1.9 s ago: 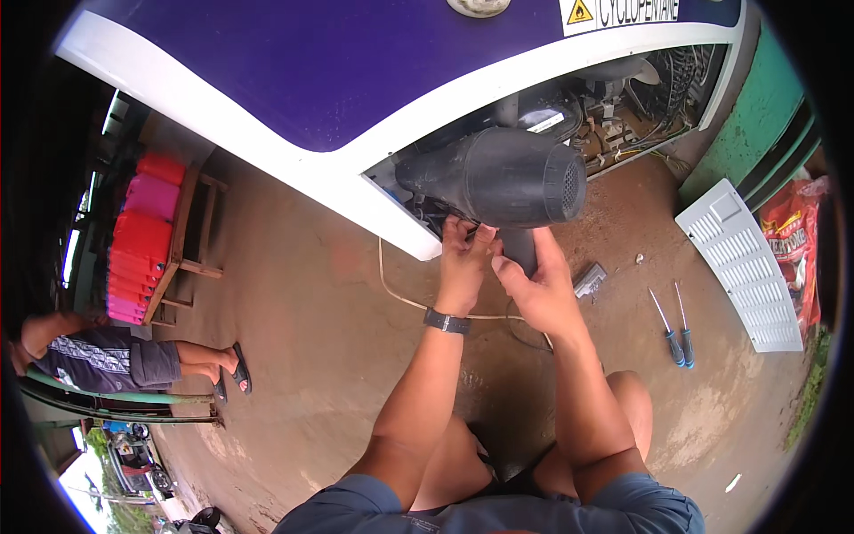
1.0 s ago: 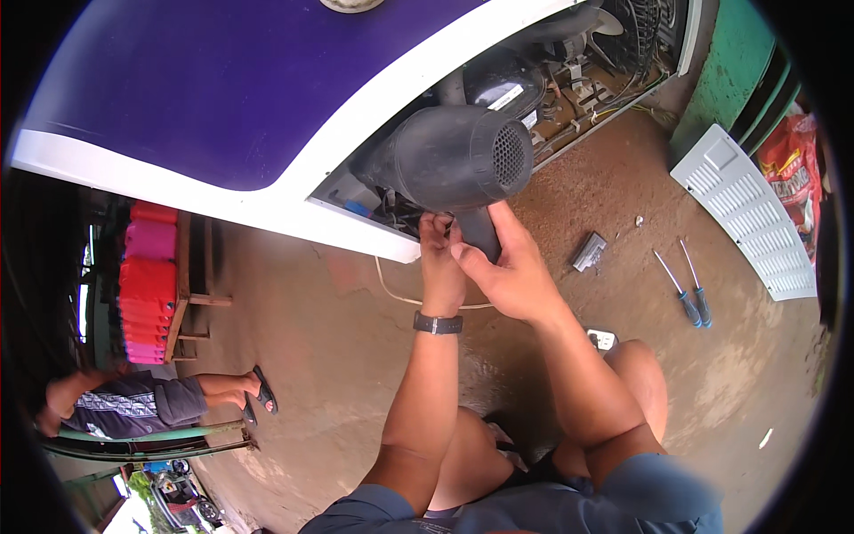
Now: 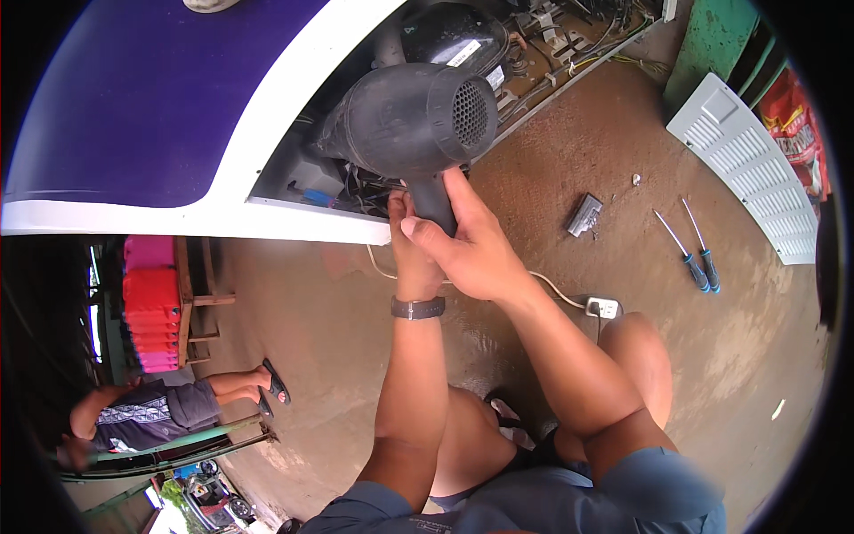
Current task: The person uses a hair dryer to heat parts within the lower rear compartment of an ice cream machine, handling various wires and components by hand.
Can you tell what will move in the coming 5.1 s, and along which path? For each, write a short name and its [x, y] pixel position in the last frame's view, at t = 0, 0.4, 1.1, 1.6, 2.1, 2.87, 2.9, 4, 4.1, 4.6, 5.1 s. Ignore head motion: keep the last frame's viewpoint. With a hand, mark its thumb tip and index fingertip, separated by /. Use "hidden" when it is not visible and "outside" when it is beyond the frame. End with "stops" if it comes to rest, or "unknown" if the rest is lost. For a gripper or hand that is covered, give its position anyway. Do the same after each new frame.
black hair dryer: [411, 123] [402, 119] [406, 130] [431, 126] [390, 141] [454, 127] [455, 124] [444, 126] [443, 129] [447, 126] [440, 126]
black terminal box with coloured wires: [387, 191] [450, 167] [383, 189] [419, 175] [427, 181] [442, 163] [441, 162] [442, 163] [441, 164] [437, 165] [433, 166]
left hand: [430, 195]/[418, 180] [420, 196]/[411, 183] [425, 194]/[421, 188] [443, 184]/[426, 175] [453, 179]/[433, 168] [468, 171]/[443, 167] [468, 171]/[444, 167] [458, 174]/[437, 162] [457, 174]/[438, 162] [452, 175]/[440, 168] [449, 176]/[434, 162]
right hand: [412, 223]/[420, 157] [393, 228]/[411, 150] [391, 228]/[412, 160] [432, 208]/[434, 170] [428, 225]/[431, 176] [499, 228]/[497, 166] [501, 229]/[498, 166] [485, 233]/[485, 164] [484, 234]/[484, 166] [485, 230]/[485, 160] [477, 229]/[488, 169]

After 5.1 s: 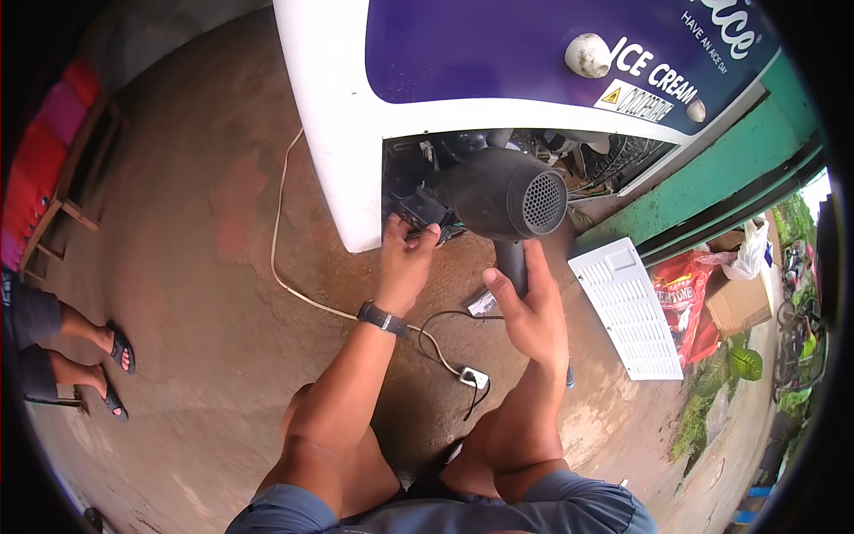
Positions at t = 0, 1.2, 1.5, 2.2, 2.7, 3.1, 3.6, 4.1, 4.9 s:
black hair dryer: [502, 194] [521, 188] [524, 195] [520, 284] [515, 262] [517, 259] [510, 275] [467, 304] [539, 248]
black terminal box with coloured wires: [422, 210] [416, 216] [410, 214] [411, 199] [406, 200] [409, 197] [409, 192] [412, 192] [415, 198]
left hand: [434, 224]/[421, 207] [409, 220]/[411, 217] [397, 215]/[404, 215] [382, 201]/[408, 208] [376, 198]/[404, 209] [377, 194]/[405, 209] [376, 188]/[407, 199] [374, 191]/[403, 208] [383, 191]/[410, 205]
right hand: [490, 271]/[511, 236] [512, 271]/[523, 245] [522, 281]/[533, 247] [528, 326]/[529, 284] [523, 317]/[525, 273] [519, 316]/[518, 276] [519, 325]/[520, 281] [505, 342]/[502, 299] [527, 311]/[529, 282]

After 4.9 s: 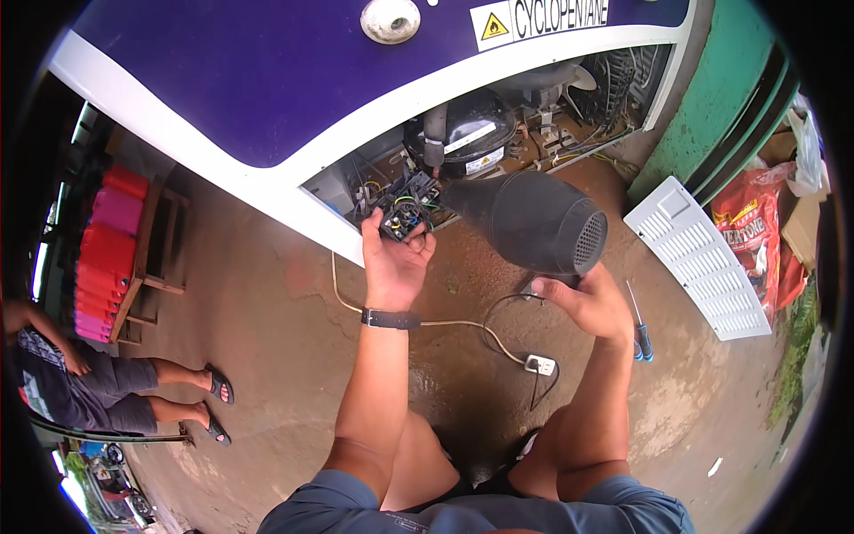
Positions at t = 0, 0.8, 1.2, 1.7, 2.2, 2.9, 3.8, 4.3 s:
black hair dryer: [536, 222] [539, 202] [533, 205] [543, 209] [549, 215] [459, 191] [371, 233] [365, 234]
black terminal box with coloured wires: [407, 206] [408, 208] [410, 209] [418, 210] [424, 212] [432, 213] [440, 210] [426, 207]
left hand: [374, 210]/[405, 213] [381, 210]/[410, 213] [383, 212]/[412, 214] [390, 211]/[413, 211] [407, 217]/[419, 212] [431, 217]/[437, 212] [422, 235]/[423, 222] [401, 223]/[414, 221]
right hand: [536, 294]/[536, 261] [532, 278]/[535, 243] [531, 279]/[532, 246] [533, 283]/[538, 259] [528, 287]/[534, 259] [452, 278]/[471, 224] [416, 278]/[421, 239] [416, 279]/[417, 232]

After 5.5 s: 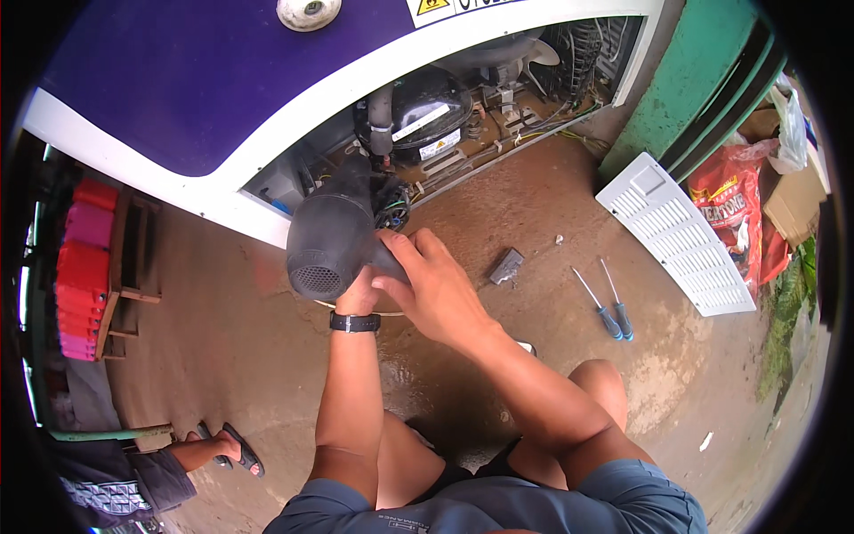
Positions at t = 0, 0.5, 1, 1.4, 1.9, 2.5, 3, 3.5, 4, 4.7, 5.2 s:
black hair dryer: [330, 238] [391, 171] [379, 160] [339, 172] [338, 172] [333, 178] [336, 183] [340, 179] [356, 178] [392, 165] [407, 173]
black terminal box with coloured wires: [388, 204] [368, 223] [359, 213] [408, 197] [407, 195] [409, 194] [410, 191] [412, 190] [366, 232] [397, 209] [397, 209]
left hand: [360, 232]/[376, 229] [365, 210]/[375, 211] [368, 211]/[389, 212] [403, 233]/[404, 220] [373, 222]/[383, 206] [380, 224]/[386, 206] [388, 215]/[391, 212] [394, 225]/[392, 213] [414, 224]/[395, 210] [369, 267]/[378, 275] [303, 208]/[309, 191]
right hand: [386, 284]/[382, 236] [391, 250]/[395, 211] [378, 244]/[386, 206] [353, 261]/[368, 203] [351, 268]/[369, 207] [360, 274]/[377, 213] [378, 273]/[381, 221] [376, 273]/[382, 218] [386, 270]/[388, 225] [396, 266]/[399, 225] [408, 266]/[422, 216]

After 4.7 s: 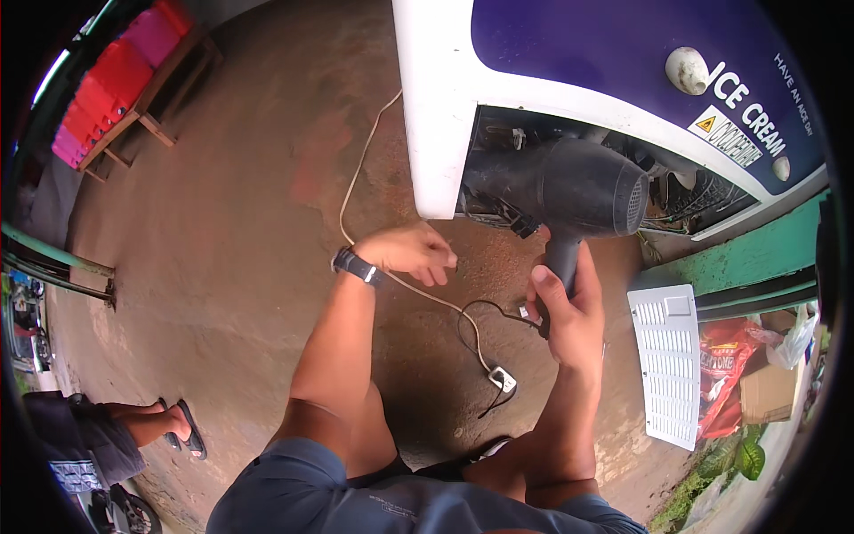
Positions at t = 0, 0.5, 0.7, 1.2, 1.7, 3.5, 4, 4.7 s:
black hair dryer: [576, 187] [596, 206] [592, 213] [585, 216] [576, 201] [487, 223] [506, 183] [554, 191]
left hand: [451, 243]/[447, 253] [423, 150]/[426, 138] [427, 156]/[425, 135] [432, 147]/[430, 127] [431, 160]/[426, 137] unknown
right hand: [531, 269]/[540, 233] [548, 276]/[564, 239] [547, 280]/[565, 243] [533, 280]/[552, 247] [516, 274]/[538, 241] [455, 300]/[480, 257] [470, 254]/[489, 215] [481, 239]/[502, 211]

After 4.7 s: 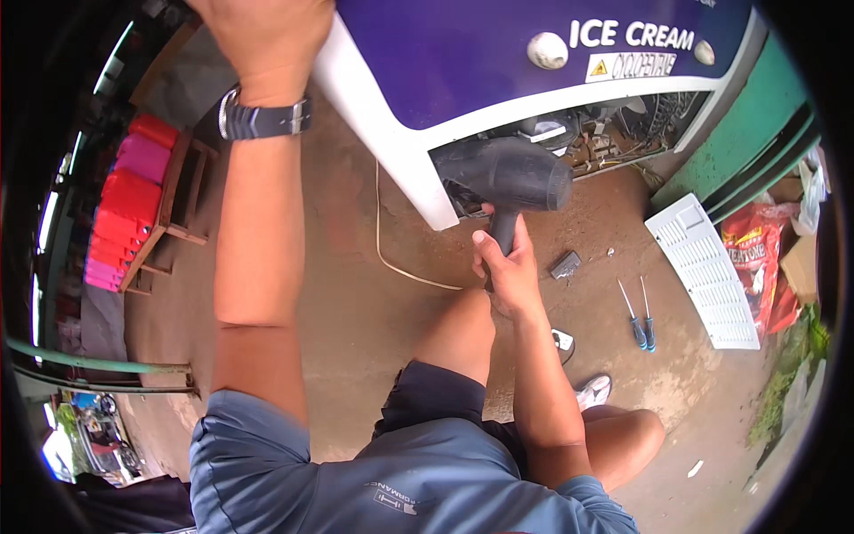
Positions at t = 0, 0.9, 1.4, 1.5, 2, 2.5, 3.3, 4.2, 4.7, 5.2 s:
black hair dryer: [514, 175] [546, 177] [567, 179] [534, 171] [525, 174] [484, 163] [456, 176] [450, 175] [447, 169] [499, 182]
right hand: [473, 234]/[482, 207] [529, 244]/[530, 217] [506, 233]/[511, 205] [493, 232]/[504, 201] [490, 237]/[502, 200] [472, 242]/[479, 212] [457, 259]/[463, 226] [459, 255]/[460, 221] [456, 252]/[461, 221] [486, 255]/[490, 221]

